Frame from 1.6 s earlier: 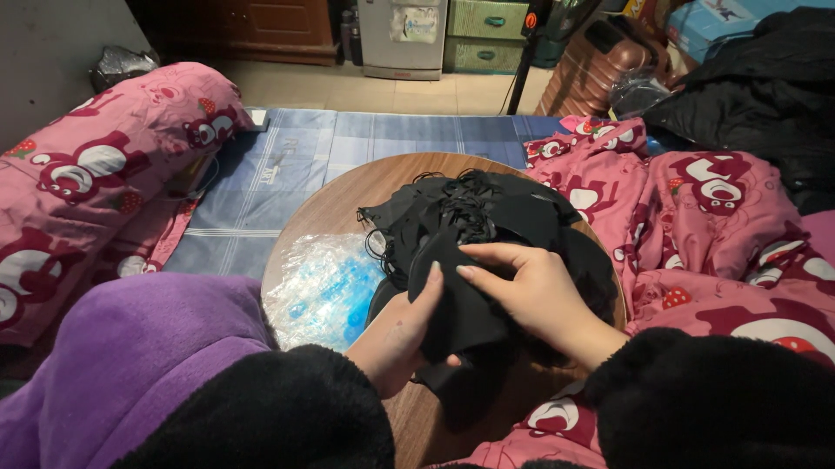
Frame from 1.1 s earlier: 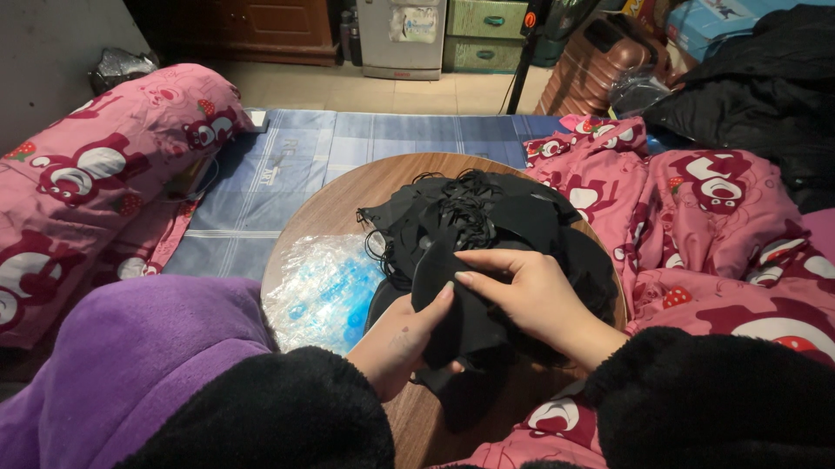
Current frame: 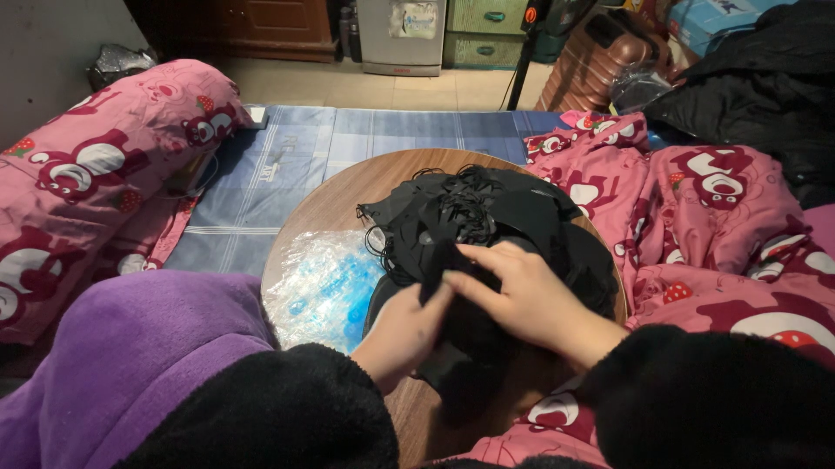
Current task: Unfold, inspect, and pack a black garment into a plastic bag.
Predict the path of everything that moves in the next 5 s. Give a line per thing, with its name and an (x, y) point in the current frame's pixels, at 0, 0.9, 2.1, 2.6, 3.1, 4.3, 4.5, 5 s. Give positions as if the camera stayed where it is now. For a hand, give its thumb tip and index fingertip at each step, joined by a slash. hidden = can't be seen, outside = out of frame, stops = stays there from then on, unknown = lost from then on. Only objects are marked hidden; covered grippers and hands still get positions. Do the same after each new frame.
stack of black face masks: (444, 280) (436, 280) (427, 291) (444, 287) (447, 291) (448, 291) (448, 292) (439, 279)
black face mask: hidden (524, 234) (462, 272) (464, 293) hidden hidden hidden hidden
left hand: (453, 276)/(462, 308) (429, 249)/(446, 280) (407, 244)/(469, 274) (457, 274)/(470, 300) (460, 283)/(458, 316) (449, 301)/(441, 313) (448, 301)/(442, 310) (427, 254)/(435, 288)
right hand: (458, 279)/(452, 245) (492, 254)/(514, 231) (481, 251)/(480, 232) (466, 268)/(461, 251) (466, 268)/(458, 254) (442, 270)/(442, 254) (442, 271)/(441, 256) (478, 275)/(483, 250)

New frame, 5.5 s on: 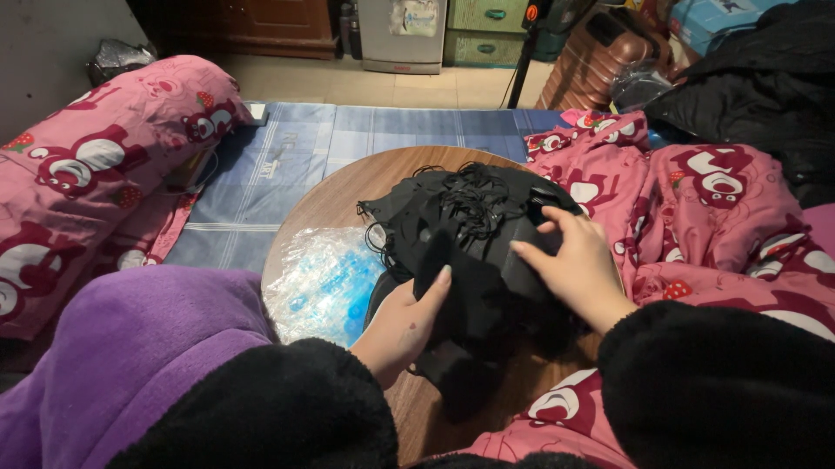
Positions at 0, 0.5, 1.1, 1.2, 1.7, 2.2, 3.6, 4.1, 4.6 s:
black face mask: (532, 261) (537, 246) (541, 267) (541, 267) (556, 205) (468, 298) hidden hidden hidden
left hand: (462, 268)/(465, 302) (458, 270)/(457, 311) (468, 278)/(466, 321) (468, 278)/(467, 321) (442, 268)/(465, 312) (456, 264)/(478, 314) (466, 261)/(463, 300) (457, 274)/(475, 303) (460, 278)/(472, 315)
right hand: (518, 248)/(544, 211) (565, 221)/(574, 218) (517, 286)/(520, 237) (521, 281)/(518, 241) (597, 170)/(597, 213) (470, 263)/(464, 246) (474, 291)/(471, 273) (518, 271)/(539, 214) (523, 295)/(524, 240)

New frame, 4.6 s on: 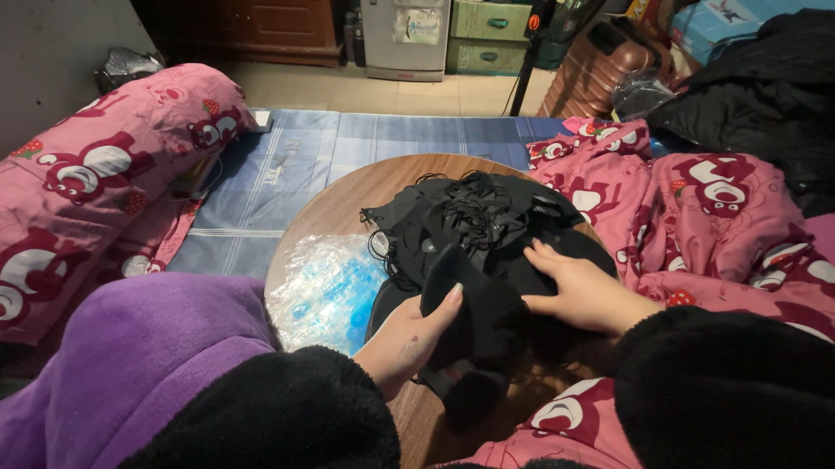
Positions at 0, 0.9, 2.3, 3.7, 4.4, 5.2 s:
stack of black face masks: (470, 305) (462, 304) (453, 301) (456, 299) (440, 289) (467, 308)
black face mask: (541, 267) (562, 236) (470, 306) hidden hidden hidden
left hand: (461, 286)/(473, 323) (457, 282)/(473, 315) (462, 282)/(483, 317) (463, 298)/(468, 325) (443, 262)/(452, 300) (466, 291)/(478, 329)
right hand: (525, 302)/(526, 248) (574, 208)/(578, 190) (470, 272)/(463, 258) (464, 295)/(454, 243) (512, 265)/(519, 233) (522, 297)/(537, 249)

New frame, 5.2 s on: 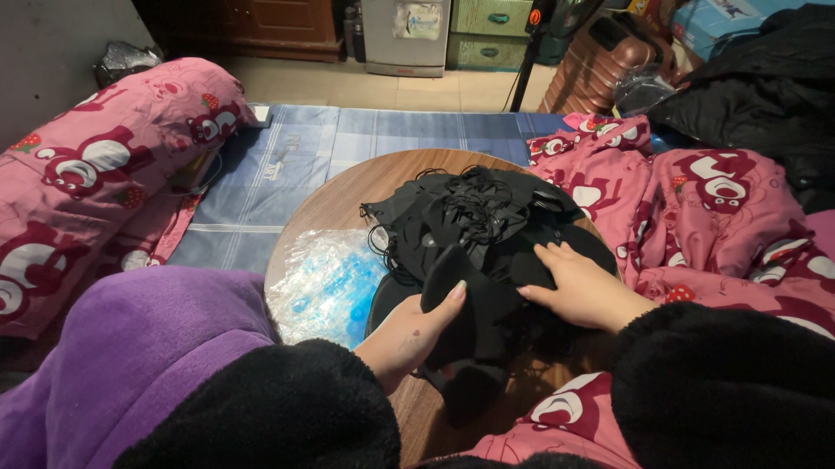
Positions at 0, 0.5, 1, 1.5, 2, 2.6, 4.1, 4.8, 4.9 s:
stack of black face masks: (467, 302) (467, 303) (467, 304) (466, 304) (466, 305) (465, 305) (434, 284) (442, 293) (447, 294)
black face mask: hidden hidden (547, 256) (550, 243) (566, 208) (585, 186) (477, 265) (497, 232) (528, 213)
left hand: (467, 284)/(478, 323) (468, 285)/(481, 323) (480, 285)/(474, 335) (479, 286)/(474, 334) (475, 286)/(472, 334) (465, 288)/(473, 327) (446, 266)/(470, 298) (442, 261)/(476, 304) (439, 261)/(472, 307)
right hand: (522, 292)/(537, 244) (527, 291)/(530, 250) (535, 268)/(525, 253) (560, 219)/(554, 210) (606, 183)/(591, 192) (637, 173)/(619, 211) (499, 243)/(506, 206) (532, 214)/(529, 206) (563, 199)/(560, 195)

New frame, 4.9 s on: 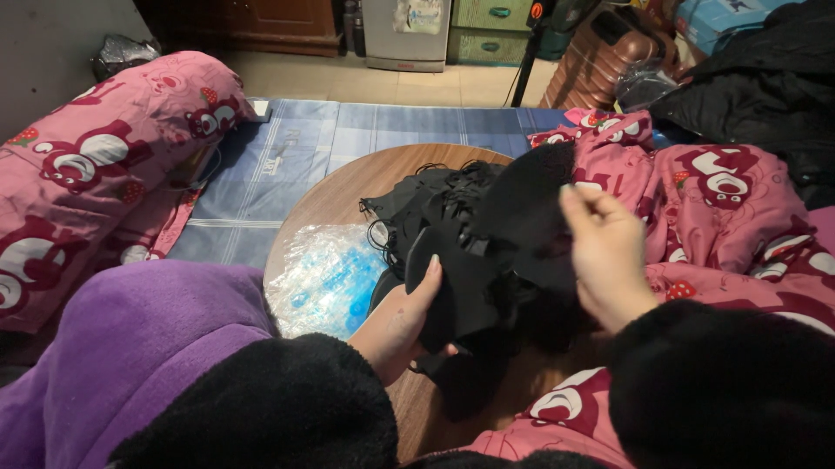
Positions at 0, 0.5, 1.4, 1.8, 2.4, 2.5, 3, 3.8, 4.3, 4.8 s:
stack of black face masks: (446, 289) (425, 268) (450, 287) (455, 285) (455, 285) (455, 285) (455, 285) (455, 286) (449, 275) (466, 297)
black face mask: (528, 208) (460, 285) hidden hidden hidden hidden hidden hidden hidden hidden
left hand: (438, 257)/(472, 303) (430, 246)/(475, 284) (468, 299)/(460, 307) (468, 300)/(458, 312) (464, 297)/(464, 311) (464, 295)/(463, 310) (465, 295)/(464, 312) (464, 295)/(459, 316) (462, 297)/(454, 314) (475, 286)/(468, 322)
right hand: (563, 194)/(560, 190) (474, 257)/(469, 243) (444, 257)/(456, 229) (446, 262)/(444, 238) (451, 265)/(442, 242) (451, 265)/(442, 243) (453, 267)/(442, 244) (453, 267)/(443, 242) (479, 240)/(477, 217) (524, 286)/(540, 245)

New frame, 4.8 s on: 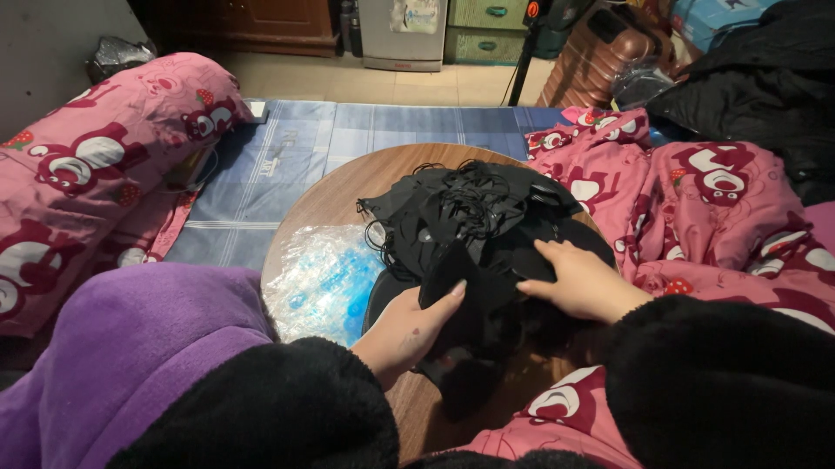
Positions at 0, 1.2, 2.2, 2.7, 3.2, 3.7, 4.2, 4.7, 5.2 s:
stack of black face masks: (463, 294) (426, 272) (451, 303) (450, 291) (456, 297) (457, 298) (456, 298) (450, 293) (418, 273)
black face mask: (555, 254) (465, 281) hidden hidden hidden hidden hidden hidden hidden
black face mask: hidden hidden hidden hidden hidden (562, 256) (555, 229) (581, 216) (461, 275)
left hand: (472, 284)/(466, 320) (447, 255)/(481, 289) (472, 306)/(467, 324) (464, 287)/(476, 305) (456, 274)/(478, 309) (457, 277)/(479, 307) (458, 276)/(477, 317) (449, 267)/(478, 302) (427, 245)/(469, 273)
right hand: (522, 284)/(537, 242) (471, 256)/(469, 236) (445, 282)/(432, 242) (457, 294)/(449, 228) (532, 254)/(527, 248) (553, 248)/(565, 229) (568, 216)/(573, 207) (616, 177)/(610, 197) (478, 245)/(478, 229)

